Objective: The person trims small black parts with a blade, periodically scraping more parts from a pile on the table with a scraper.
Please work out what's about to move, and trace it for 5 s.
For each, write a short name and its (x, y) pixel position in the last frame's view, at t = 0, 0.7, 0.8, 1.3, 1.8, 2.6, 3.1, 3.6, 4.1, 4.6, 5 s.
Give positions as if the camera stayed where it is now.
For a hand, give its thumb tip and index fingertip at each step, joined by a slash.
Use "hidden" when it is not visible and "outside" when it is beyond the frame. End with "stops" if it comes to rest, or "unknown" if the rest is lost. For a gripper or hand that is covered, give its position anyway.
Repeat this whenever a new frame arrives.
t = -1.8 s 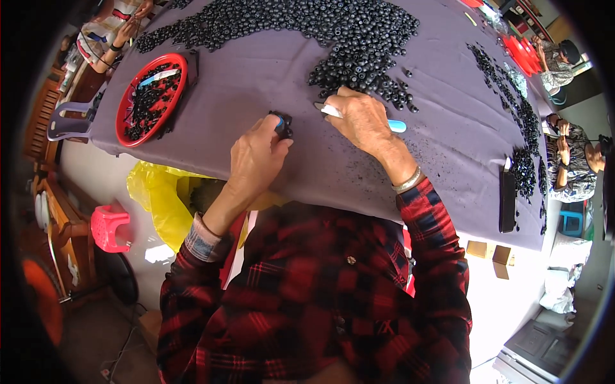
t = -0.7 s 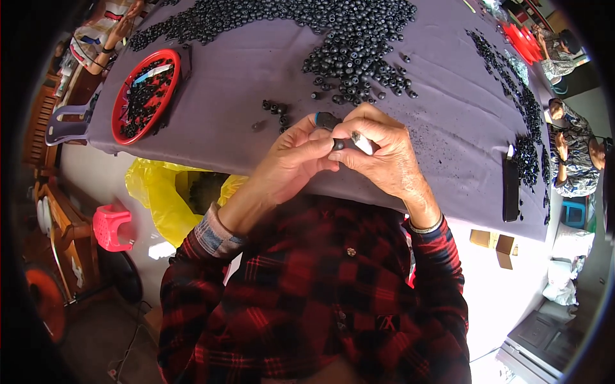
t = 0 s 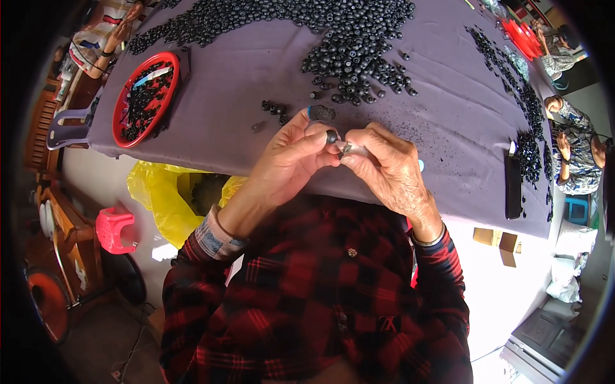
small knife with white and blue handle: (357, 151) (355, 152) (355, 153) (391, 123) (364, 138) (343, 133) (368, 153) (367, 163) (384, 149) (392, 138) (430, 132)
small black bead-like part: (332, 136) (335, 141) (336, 142) (353, 166) (335, 176) hidden hidden hidden hidden hidden hidden
left hand: (325, 134)/(331, 115) (325, 136)/(333, 118) (327, 137)/(334, 119) (342, 163)/(346, 127) (324, 167)/(330, 138) (314, 131)/(307, 114) (351, 154)/(349, 135) (345, 154)/(345, 139) (346, 146)/(354, 132) (351, 158)/(359, 136) (313, 136)/(316, 121)
right hand: (347, 156)/(350, 140) (343, 160)/(344, 146) (343, 161)/(344, 146) (385, 128)/(385, 121) (337, 143)/(348, 147) (340, 133)/(337, 121) (358, 160)/(361, 149) (351, 164)/(357, 156) (354, 152)/(353, 154) (368, 139)/(370, 142) (408, 133)/(409, 135)

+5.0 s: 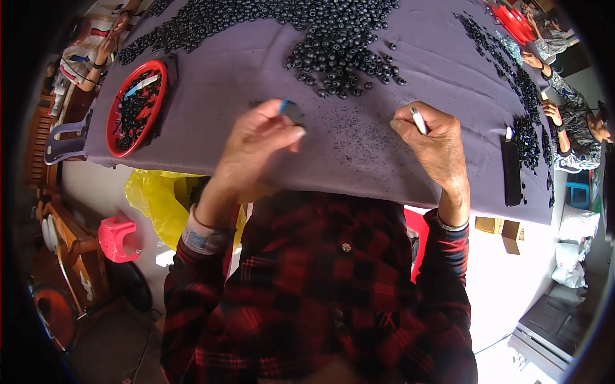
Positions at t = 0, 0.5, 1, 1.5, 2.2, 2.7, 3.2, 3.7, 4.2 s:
small knife with white and blue handle: (419, 121) (352, 93) (350, 136) (359, 142) (359, 145) (348, 151) (375, 145) (359, 111) (327, 87)
small black bead-like part: hidden hidden (332, 134) (332, 145) (325, 140) (327, 144) (332, 150) hidden hidden
left hand: (298, 133)/(301, 118) (261, 125)/(256, 107) (328, 136)/(328, 124) (324, 144)/(328, 128) (319, 137)/(322, 115) (319, 139)/(322, 117) (325, 151)/(330, 127) (302, 158)/(295, 137) (272, 118)/(265, 107)
right hand: (396, 124)/(398, 125) (345, 101)/(352, 93) (336, 138)/(333, 124) (328, 157)/(331, 137) (343, 153)/(350, 135) (333, 162)/(337, 148) (348, 151)/(352, 132) (339, 117)/(355, 116) (326, 97)/(331, 87)

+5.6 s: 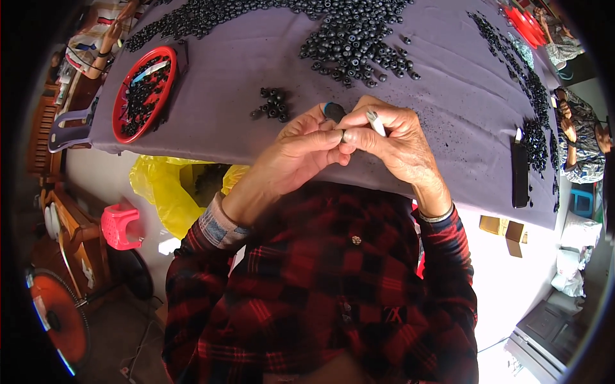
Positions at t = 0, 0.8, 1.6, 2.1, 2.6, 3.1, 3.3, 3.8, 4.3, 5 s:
small knife with white and blue handle: (376, 123) (361, 143) (369, 139) (347, 80) (381, 127) (374, 131) (385, 117) (354, 138) (379, 112) (379, 84)
small black bead-like part: (343, 136) (342, 134) (342, 170) hidden hidden hidden hidden hidden hidden hidden
small black bead-like part: hidden hidden hidden hidden (344, 125) (343, 134) (340, 132) (336, 125) (345, 146) hidden
left hand: (336, 132)/(344, 121) (332, 133)/(334, 112) (332, 164)/(338, 134) (274, 117)/(261, 106) (333, 122)/(342, 100) (335, 132)/(345, 112) (332, 130)/(342, 112) (324, 121)/(325, 113) (338, 147)/(344, 126) (280, 128)/(269, 114)
right hand: (346, 135)/(341, 131) (348, 152)/(352, 144) (346, 142)/(357, 139) (341, 86)/(353, 80) (344, 133)/(345, 117) (339, 143)/(339, 130) (355, 124)/(351, 118) (343, 143)/(345, 131) (375, 121)/(377, 115) (375, 91)/(381, 81)

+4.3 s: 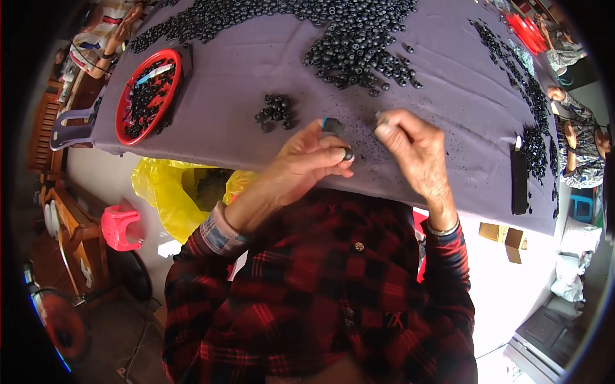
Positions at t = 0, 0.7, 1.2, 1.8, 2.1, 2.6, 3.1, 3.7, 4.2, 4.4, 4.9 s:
small knife with white and blue handle: (382, 121) (382, 92) (386, 126) (381, 143) (381, 141) (388, 129) (360, 150) (390, 126) (398, 107) (390, 87) (394, 135)
small black bead-like part: hidden hidden (348, 128) (350, 141) (349, 144) (345, 140) (342, 138) (343, 145) hidden hidden hidden
left hand: (341, 155)/(347, 133) (283, 134)/(273, 120) (336, 125)/(340, 108) (338, 133)/(347, 117) (341, 141)/(351, 121) (337, 135)/(343, 119) (333, 131)/(340, 116) (338, 141)/(340, 131) (308, 159)/(302, 146) (280, 132)/(269, 120) (342, 124)/(347, 115)
right hand: (378, 129)/(380, 123) (378, 99)/(384, 89) (351, 136)/(349, 121) (344, 153)/(347, 136) (344, 156)/(347, 142) (359, 136)/(358, 132) (347, 157)/(355, 149) (377, 133)/(380, 126) (387, 111)/(391, 105) (386, 92)/(388, 80) (359, 145)/(356, 124)

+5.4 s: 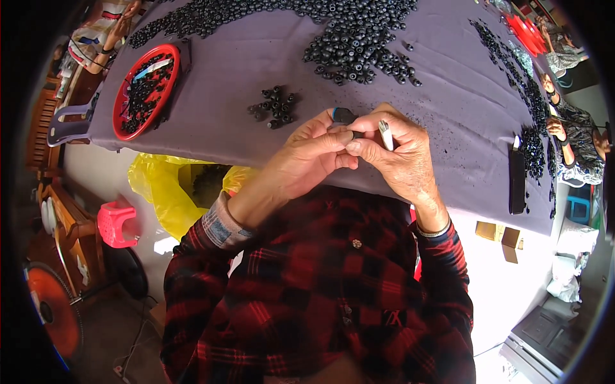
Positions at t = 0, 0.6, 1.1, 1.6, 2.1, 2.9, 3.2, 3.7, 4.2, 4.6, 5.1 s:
small knife with white and blue handle: (386, 135) (384, 132) (365, 141) (388, 126) (388, 118) (382, 116) (388, 132) (386, 133) (366, 137) (366, 135) (382, 144)
small black bead-like part: hidden hidden hidden hidden hidden (360, 112) (358, 125) (355, 133) (346, 120) (348, 124) (355, 142)
left hand: (344, 133)/(354, 119) (340, 131)/(344, 112) (338, 131)/(342, 111) (339, 136)/(339, 114) (304, 165)/(305, 138) (345, 114)/(337, 100) (349, 120)/(351, 105) (347, 129)/(353, 114) (336, 115)/(342, 104) (339, 118)/(346, 102) (345, 140)/(349, 115)
right hand: (351, 145)/(351, 128) (370, 133)/(371, 128) (352, 147)/(355, 138) (376, 132)/(378, 123) (375, 121)/(384, 121) (370, 118)/(370, 103) (357, 136)/(362, 121) (352, 138)/(356, 134) (352, 146)/(357, 127) (353, 142)/(355, 130) (365, 146)/(369, 126)

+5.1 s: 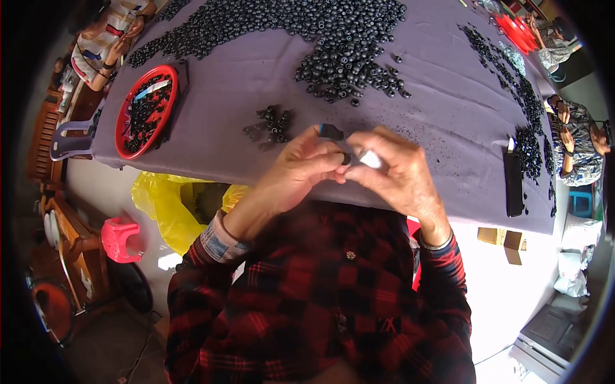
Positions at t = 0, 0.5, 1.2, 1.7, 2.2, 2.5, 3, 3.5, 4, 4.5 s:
small knife with white and blue handle: (370, 159) (382, 109) (383, 152) (378, 163) (381, 168) (408, 162) (407, 162) (390, 97) (366, 104) (378, 161)
small black bead-like part: hidden hidden (351, 149) (349, 158) (349, 178) hidden hidden hidden hidden hidden
left hand: (335, 157)/(338, 133) (290, 166)/(285, 150) (329, 142)/(335, 132) (340, 157)/(346, 138) (344, 176)/(351, 145) (319, 162)/(316, 141) (151, 102)/(133, 99) (303, 123)/(293, 139) (339, 133)/(332, 143) (343, 148)/(347, 133)
right hand: (354, 162)/(357, 143) (368, 115)/(384, 115) (351, 157)/(352, 142) (345, 170)/(349, 151) (348, 182)/(350, 174) (375, 162)/(380, 157) (385, 158)/(390, 158) (379, 102)/(382, 96) (361, 112)/(365, 105) (354, 167)/(355, 151)

